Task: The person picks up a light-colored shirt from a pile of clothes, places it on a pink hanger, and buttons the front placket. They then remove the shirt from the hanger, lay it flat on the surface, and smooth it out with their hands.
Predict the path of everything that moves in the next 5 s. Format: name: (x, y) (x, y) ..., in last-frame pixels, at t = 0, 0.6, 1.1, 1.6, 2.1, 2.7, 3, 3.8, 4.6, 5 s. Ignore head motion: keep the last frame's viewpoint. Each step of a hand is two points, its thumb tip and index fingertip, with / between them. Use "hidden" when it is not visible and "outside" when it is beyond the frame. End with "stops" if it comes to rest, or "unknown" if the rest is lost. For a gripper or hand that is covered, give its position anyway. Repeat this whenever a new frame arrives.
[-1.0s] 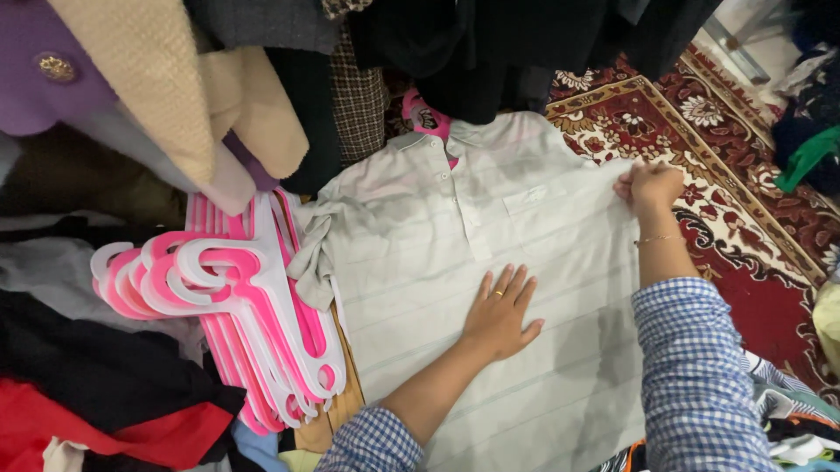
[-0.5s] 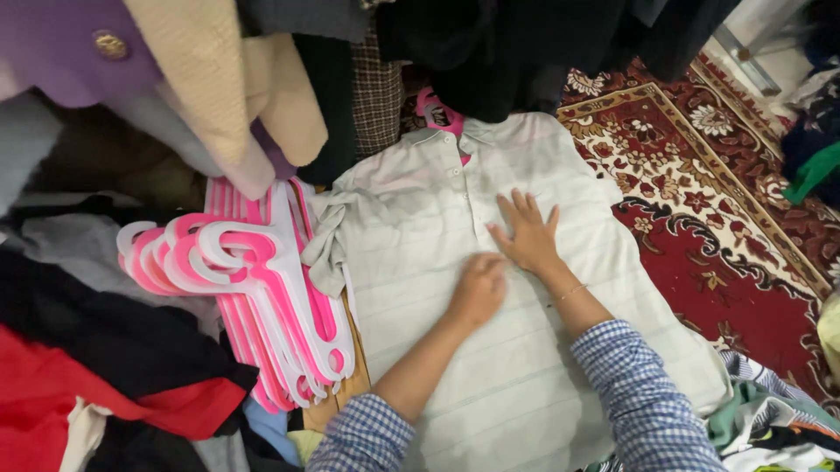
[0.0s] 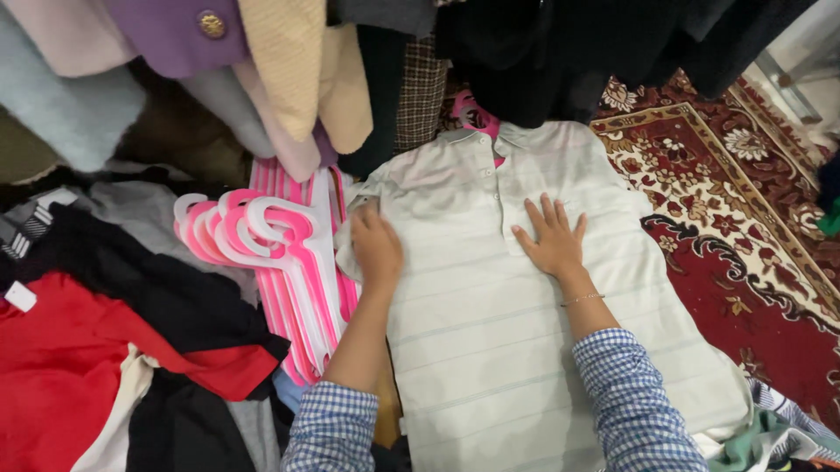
light grey-green striped polo shirt: (517, 302) (516, 301) (518, 298) (516, 291) (517, 287) stops
left hand: (381, 219)/(370, 201) (344, 207)/(329, 169) (483, 229)/(490, 222) (501, 227)/(500, 224) (500, 223)/(500, 225) (496, 221)/(502, 221) (500, 219)/(499, 218) (498, 223)/(486, 208) (476, 197)/(485, 187) (493, 198)/(493, 190)
right hand: (514, 228)/(524, 202) (516, 229)/(524, 204) (506, 223)/(511, 219) (509, 227)/(512, 225) (513, 227)/(515, 227) (512, 224)/(507, 220) (507, 228)/(507, 219) (511, 222)/(509, 223) (509, 191)/(510, 190) (501, 198)/(505, 193)

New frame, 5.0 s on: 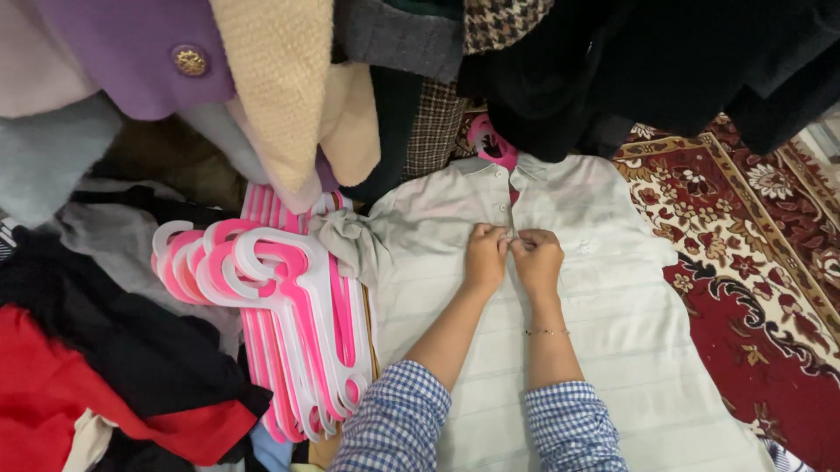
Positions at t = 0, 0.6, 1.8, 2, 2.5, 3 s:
left hand: (505, 238)/(506, 229) (516, 230)/(515, 226) (516, 224)/(510, 223) (513, 223)/(503, 213) (507, 225)/(500, 205) (515, 235)/(515, 213)
right hand: (515, 239)/(519, 234) (528, 233)/(526, 227) (512, 232)/(520, 228) (514, 229)/(518, 227) (522, 223)/(521, 219) (520, 228)/(519, 209)

